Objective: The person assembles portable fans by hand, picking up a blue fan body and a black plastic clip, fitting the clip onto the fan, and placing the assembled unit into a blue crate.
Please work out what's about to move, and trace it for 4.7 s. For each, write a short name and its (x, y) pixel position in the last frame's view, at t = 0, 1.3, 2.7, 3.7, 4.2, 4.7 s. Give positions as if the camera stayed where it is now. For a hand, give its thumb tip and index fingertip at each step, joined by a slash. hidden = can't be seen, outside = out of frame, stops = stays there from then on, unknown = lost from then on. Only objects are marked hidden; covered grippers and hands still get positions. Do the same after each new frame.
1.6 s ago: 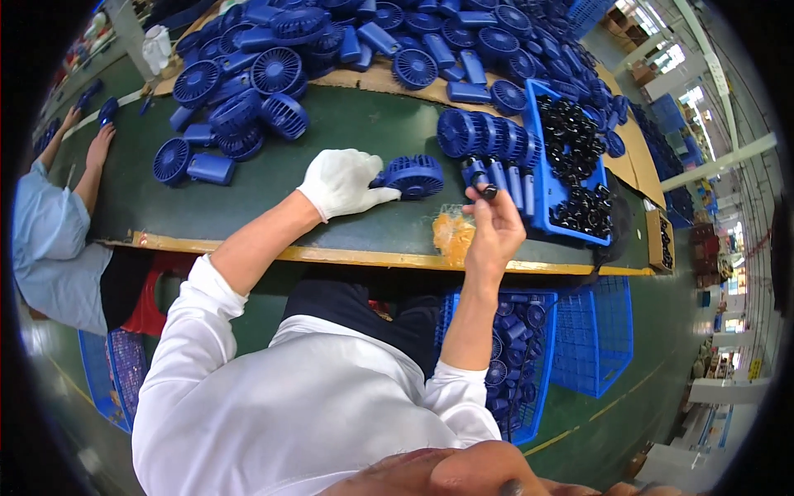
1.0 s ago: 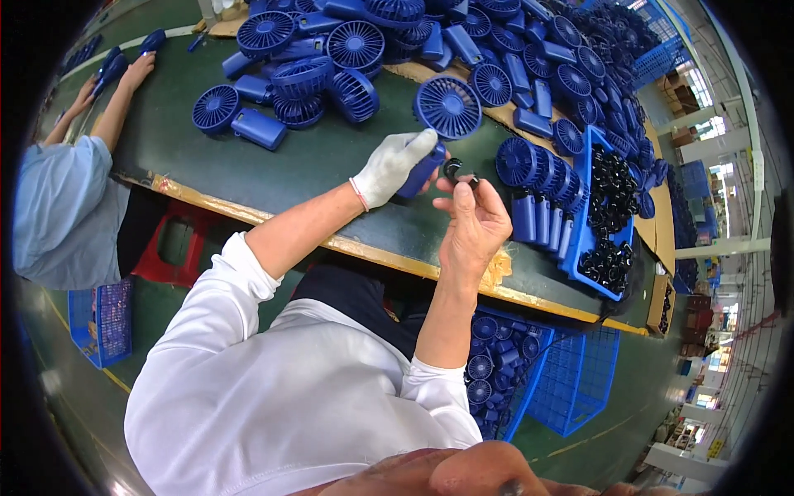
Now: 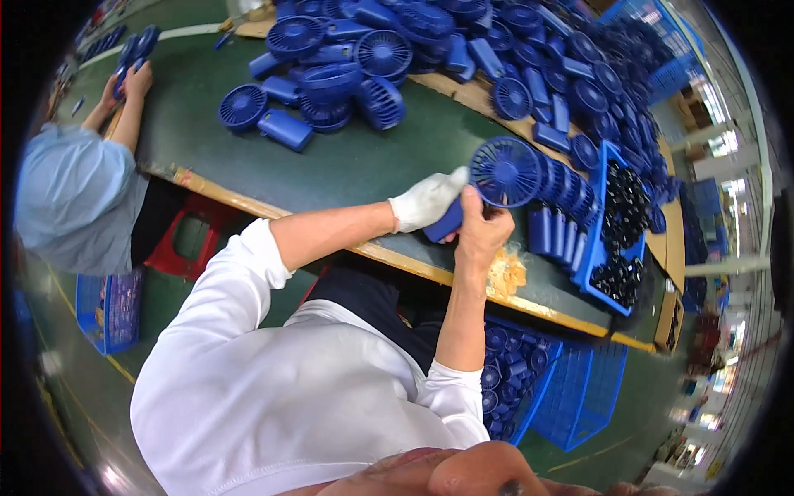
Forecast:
blue portable fan: (486, 188) (521, 196) (521, 196) (515, 181) (514, 243) (492, 352)
blue portable fan: (378, 102) (447, 199) (476, 205) (497, 186) (494, 255) (480, 346)
bunch of blue fans: hidden hidden hidden (511, 186) (511, 244) (489, 352)
black plastic clip: (473, 193) (521, 202) (521, 202) hidden hidden hidden
black plastic clip: hidden (613, 233) (442, 225) (500, 207) (472, 263) hidden
left hand: (463, 169)/(465, 211) (413, 210)/(412, 178) (459, 239)/(444, 229) (445, 199)/(444, 188) (441, 190)/(439, 176) (440, 187)/(434, 172)
right hand: (465, 185)/(466, 186) (602, 241)/(604, 237) (475, 237)/(451, 234) (486, 213)/(509, 208) (467, 277)/(486, 271) (453, 356)/(464, 361)

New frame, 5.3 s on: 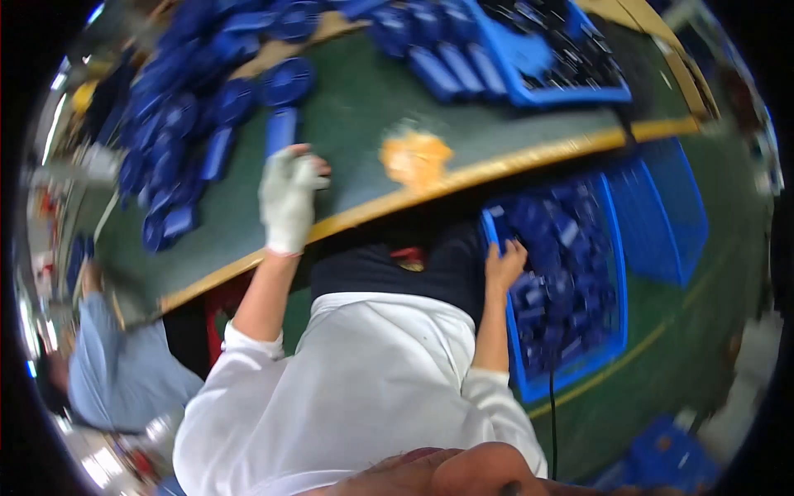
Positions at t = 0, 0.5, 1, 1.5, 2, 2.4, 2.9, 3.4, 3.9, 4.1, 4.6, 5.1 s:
blue portable fan: (285, 105) (276, 110) (328, 138) (330, 144) (283, 113) (255, 116) (276, 106) (297, 128) (399, 48) (357, 71) (423, 222) hidden
bunch of blue fans: (422, 50) (422, 50) (422, 50) (422, 50) (422, 50) (422, 50) (422, 50) (422, 50) (422, 50) (391, 56) (442, 185) (522, 252)
black plastic clip: hidden hidden hidden (520, 30) (498, 33) (287, 131) (284, 133) (309, 138) (422, 70) (388, 84) (435, 243) hidden
left hand: (299, 162)/(298, 150) (287, 125)/(264, 125) (328, 169)/(300, 151) (327, 172)/(305, 156) (286, 123)/(302, 139) (249, 129)/(286, 146) (298, 132)/(299, 142) (271, 135)/(315, 153) (304, 136)/(328, 126) (277, 137)/(309, 127) (268, 140)/(295, 127) (290, 150)/(306, 133)
right hand: (488, 240)/(501, 237) (518, 41)/(529, 36) (521, 27)/(519, 20) (521, 34)/(531, 31) (478, 40)/(492, 28) (274, 153)/(280, 119) (301, 156)/(303, 135) (293, 144)/(300, 145) (398, 81)/(421, 66) (376, 103)/(404, 77) (427, 249)/(445, 237) (519, 288)/(538, 288)

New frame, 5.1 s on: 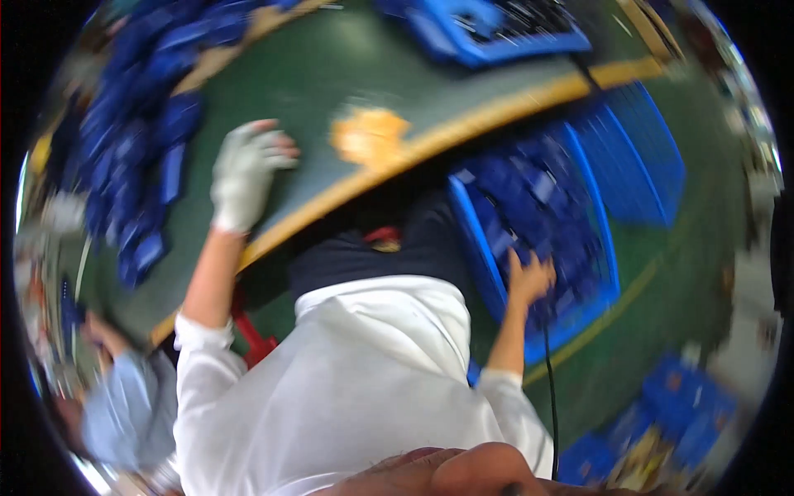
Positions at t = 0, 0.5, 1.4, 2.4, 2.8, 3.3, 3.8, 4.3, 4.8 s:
bunch of blue fans: (509, 217) (504, 211) (493, 197) stops
blue portable fan: (177, 136) (183, 119) (294, 146) (257, 103) (268, 99) (285, 106) (347, 35) (391, 22) (391, 22)
blue portable fan: hidden hidden (177, 187) (177, 187) (177, 187) (177, 187) (177, 187) (205, 166) (290, 148)
black plastic clip: hidden hidden outside (261, 123) (273, 134) (290, 125) (362, 50) (395, 35) (395, 35)
left hand: (256, 143)/(270, 123) (197, 139)/(169, 133) (296, 175)/(267, 165) (273, 117)/(292, 137) (294, 124)/(303, 144) (267, 111)/(314, 135) (274, 155)/(267, 133) (199, 182)/(188, 192) (283, 180)/(253, 175)
right hand: (510, 254)/(530, 252) (479, 131)/(492, 124) outside (286, 130)/(274, 120) (315, 124)/(319, 112) (294, 96)/(294, 119) (344, 56)/(372, 48) (474, 10)/(486, 9) (485, 22)/(487, 16)

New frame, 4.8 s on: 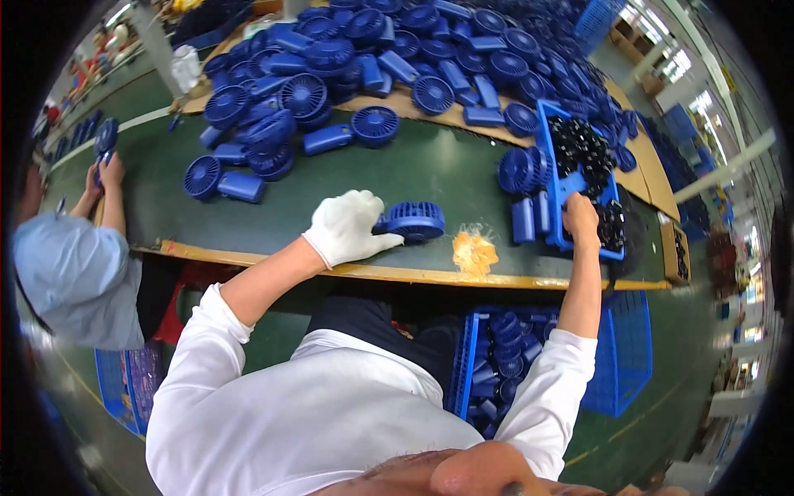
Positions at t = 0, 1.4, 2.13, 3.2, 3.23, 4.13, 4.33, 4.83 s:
blue portable fan: (407, 221) (396, 160) (408, 179) (502, 178) stops
blue portable fan: (355, 130) (355, 130) (355, 130) (404, 143) (410, 155) (463, 231) (433, 172) (423, 167)
black plastic clip: (569, 207) (385, 183) (408, 186) (509, 191) stops
black plastic clip: hidden hidden hidden hidden hidden (540, 189) (486, 193) (410, 192)
left hand: (394, 239)/(370, 218) (400, 174)/(401, 196) (401, 169)/(415, 211) (401, 159)/(372, 153) (405, 168)/(378, 159) (449, 249)/(427, 230) (430, 194)/(410, 201) (421, 198)/(411, 208)
right hand: (564, 212)/(567, 208) (393, 198)/(390, 189) (430, 174)/(413, 197) (566, 188)/(576, 199) (567, 189)/(576, 197) (542, 196)/(544, 184) (485, 208)/(494, 192) (422, 205)/(421, 201)

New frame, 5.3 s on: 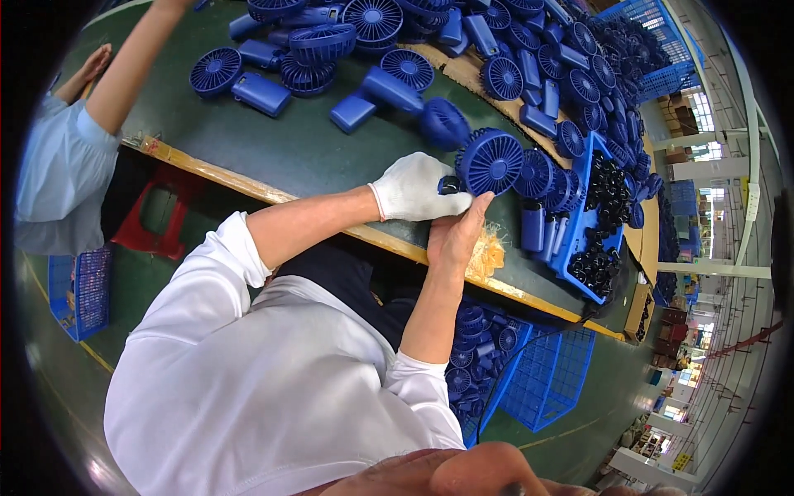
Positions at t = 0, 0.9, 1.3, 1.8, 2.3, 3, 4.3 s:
blue portable fan: (481, 167) (520, 175) (521, 190) stops
blue portable fan: (428, 114) (471, 130) (439, 162) (442, 185) (460, 138) (462, 132) (457, 145)
black plastic clip: (449, 186) (501, 196) (519, 200) stops
black plastic clip: hidden hidden hidden hidden (588, 234) (582, 219) (444, 165)
left hand: (462, 202)/(446, 190) (456, 141)/(437, 115) (410, 176)/(410, 144) (417, 198)/(401, 170) (461, 163)/(460, 161) (459, 179)/(453, 169) (449, 136)/(435, 181)
right hand: (490, 192)/(460, 177) (507, 189)/(522, 200) (580, 204)/(584, 209) (585, 214)/(584, 216) (591, 243)/(590, 242) (584, 222)/(587, 212) (438, 174)/(442, 169)

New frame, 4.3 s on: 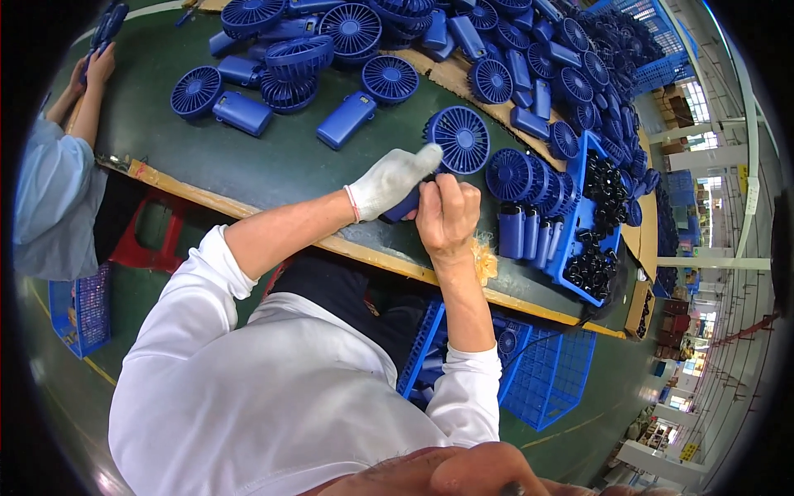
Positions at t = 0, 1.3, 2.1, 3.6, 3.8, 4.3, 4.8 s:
blue portable fan: (444, 155) (467, 190) (519, 242) (515, 215) stops
blue portable fan: (372, 95) (372, 95) (372, 95) (373, 166) (375, 157) (387, 115) (458, 199)
black plastic clip: (431, 177) (446, 198) (497, 242) (495, 200) (495, 200) (495, 200) hidden
black plastic clip: hidden hidden hidden hidden (583, 231) (591, 237) (445, 227)
left hand: (434, 147)/(423, 193) (444, 167)/(445, 216) (460, 257)/(461, 223) (360, 183)/(347, 155) (369, 178)/(336, 167) (389, 134)/(396, 127) (445, 228)/(435, 220)
right hand: (426, 186)/(428, 182) (440, 186)/(446, 177) (495, 230)/(491, 214) (584, 227)/(592, 218) (581, 230)/(587, 225) (592, 236)/(602, 236) (436, 237)/(445, 233)

